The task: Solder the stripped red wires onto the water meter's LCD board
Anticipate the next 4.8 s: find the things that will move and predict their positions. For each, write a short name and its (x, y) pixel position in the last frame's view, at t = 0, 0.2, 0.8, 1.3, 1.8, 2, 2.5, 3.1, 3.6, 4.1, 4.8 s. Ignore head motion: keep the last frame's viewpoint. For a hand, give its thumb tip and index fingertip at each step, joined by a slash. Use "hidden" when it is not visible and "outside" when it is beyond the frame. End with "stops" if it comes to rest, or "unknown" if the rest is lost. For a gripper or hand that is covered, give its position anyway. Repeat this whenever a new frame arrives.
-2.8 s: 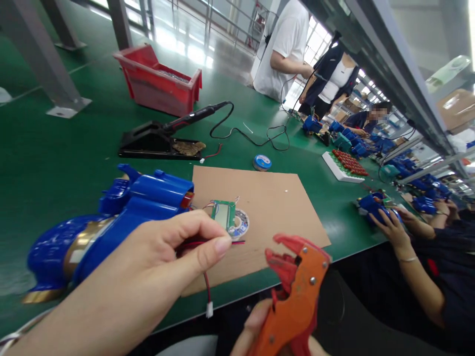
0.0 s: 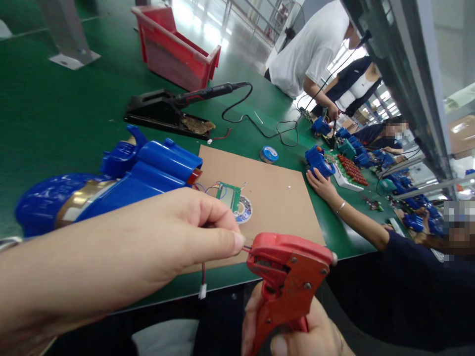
red-orange wire stripper: (291, 285) (290, 283) (284, 275) (285, 276) (287, 275) (287, 275) (286, 276) (284, 275) (284, 279) stops
thin red and black meter wires: hidden (243, 246) (242, 239) (241, 240) (240, 232) (241, 236) (241, 236) (242, 240) (240, 241) stops
right hand: outside/(252, 309) outside/(250, 312) outside/(248, 308) outside/(250, 313) outside/(250, 310) outside/(250, 310) outside/(250, 311) outside/(250, 312) outside/(249, 315) outside/(248, 324) outside/(248, 323)

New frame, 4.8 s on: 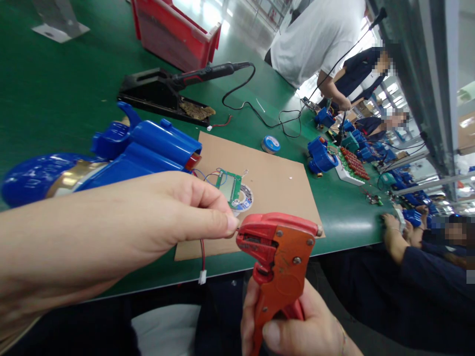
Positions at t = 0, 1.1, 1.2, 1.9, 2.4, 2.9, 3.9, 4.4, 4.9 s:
red-orange wire stripper: (281, 267) (280, 282) (282, 276) (283, 267) (304, 239) (293, 201) (309, 203) stops
thin red and black meter wires: (237, 230) (234, 235) (233, 233) (233, 232) (239, 219) (227, 208) (309, 142) (310, 140) (311, 138)
left hand: (218, 234)/(211, 241) (232, 236)/(210, 247) (234, 231)/(214, 245) (226, 229)/(207, 244) (235, 216)/(217, 237) (230, 202)/(218, 227) (307, 136)/(291, 145) unknown
right hand: (265, 355)/(246, 309) (248, 341)/(245, 325) (247, 336)/(246, 312) (263, 349)/(243, 304) (299, 293)/(275, 247) (290, 209)/(303, 201) (267, 219)/(265, 208) unknown

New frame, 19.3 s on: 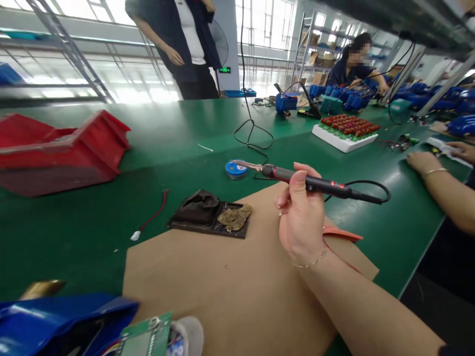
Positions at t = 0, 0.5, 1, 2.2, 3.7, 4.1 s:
black soldering iron: (297, 179) (312, 174) (313, 172) (301, 180) hidden (261, 197)
black soldering iron stand with sponge: (212, 216) (212, 216) (196, 225) (181, 234) hidden (205, 231)
right hand: (300, 172)/(296, 170) (311, 162)/(305, 166) (316, 162)/(309, 166) (312, 168)/(307, 173) unknown

